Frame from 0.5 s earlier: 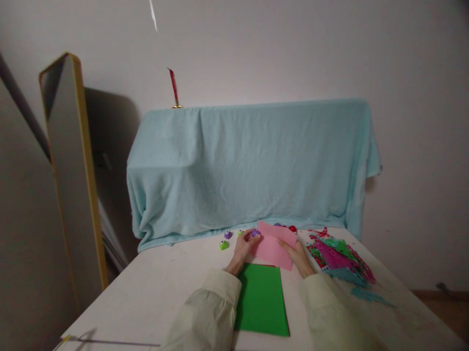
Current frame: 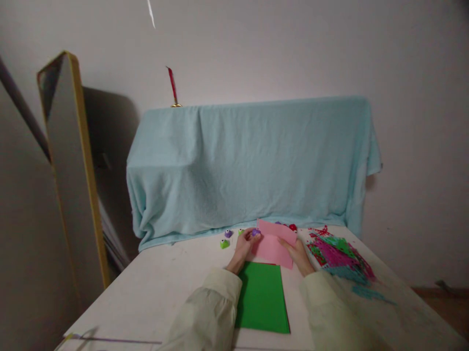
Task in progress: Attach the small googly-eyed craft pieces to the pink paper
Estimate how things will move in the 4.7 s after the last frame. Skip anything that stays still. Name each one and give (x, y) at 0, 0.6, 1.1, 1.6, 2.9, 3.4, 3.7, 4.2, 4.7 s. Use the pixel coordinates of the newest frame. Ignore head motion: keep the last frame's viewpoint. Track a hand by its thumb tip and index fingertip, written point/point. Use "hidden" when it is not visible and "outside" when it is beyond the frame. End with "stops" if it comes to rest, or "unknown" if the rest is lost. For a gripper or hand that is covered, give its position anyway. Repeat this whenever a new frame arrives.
pink paper sheet: (274, 244) (275, 241) (277, 240) (302, 230) (308, 232) (307, 230) (295, 235) (277, 242) (274, 245)
red googly-eyed piece: hidden hidden hidden (272, 229) (272, 229) (267, 222) (263, 218) (252, 233) (251, 236)
left hand: (261, 236)/(258, 230) (259, 235)/(258, 230) (255, 231)/(253, 228) (261, 242)/(259, 236) (253, 234)/(254, 228) (280, 230)/(276, 228) (268, 220)/(266, 218) (253, 236)/(249, 227) (250, 234)/(250, 229)
right hand: (281, 240)/(279, 236) (280, 240)/(280, 238) (283, 238)/(283, 237) (300, 233)/(297, 230) (304, 233)/(304, 232) (306, 232)/(302, 230) unknown

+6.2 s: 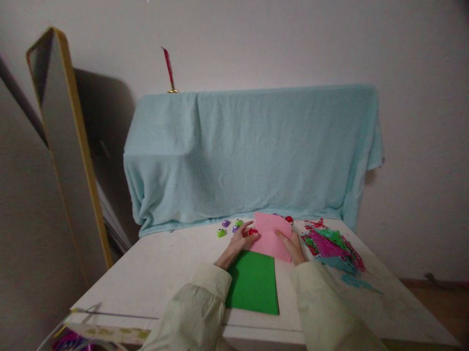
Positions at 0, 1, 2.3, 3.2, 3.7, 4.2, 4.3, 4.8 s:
pink paper sheet: (272, 235) (272, 237) (268, 233) (281, 235) (281, 233) (270, 228) stops
left hand: (257, 235)/(255, 222) (258, 236)/(258, 229) (256, 234)/(254, 226) (263, 235)/(263, 234) (264, 234)/(263, 226) (256, 229)/(252, 220) (255, 228)/(251, 219) (251, 226)/(252, 219)

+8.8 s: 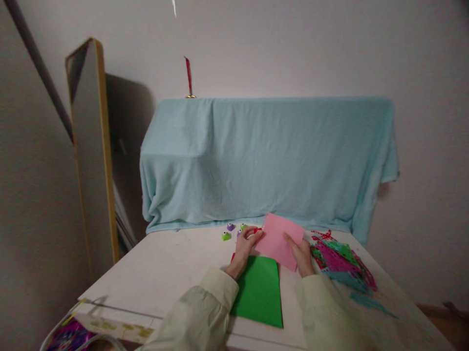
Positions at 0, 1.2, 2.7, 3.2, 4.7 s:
pink paper sheet: (280, 240) (277, 242) (278, 224) stops
right hand: (287, 236)/(287, 233) (283, 237)/(283, 234) (273, 240)/(272, 235) stops

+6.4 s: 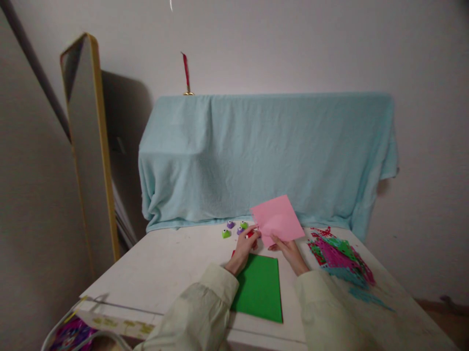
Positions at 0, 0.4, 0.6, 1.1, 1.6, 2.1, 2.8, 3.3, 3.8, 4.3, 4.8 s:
pink paper sheet: (277, 220) (276, 220) (278, 220) (278, 220) (279, 224) (277, 225) (275, 227) (310, 218) (320, 216) (324, 216) (308, 214)
red googly-eyed piece: (250, 234) (249, 234) (249, 234) (248, 234) (248, 233) (252, 235) (252, 236) (259, 239) (255, 236) stops
red googly-eyed piece: hidden hidden hidden hidden hidden (296, 226) (296, 226) (296, 226) (296, 226) (290, 226) (283, 227)
left hand: (261, 232)/(260, 227) (260, 232)/(259, 229) (258, 230)/(259, 230) (257, 230)/(258, 231) (258, 231)/(259, 231) (263, 233)/(263, 233) (262, 232)/(263, 233) (262, 242)/(264, 228) (289, 230)/(291, 220) (296, 228)/(297, 232) (286, 233)/(283, 228)

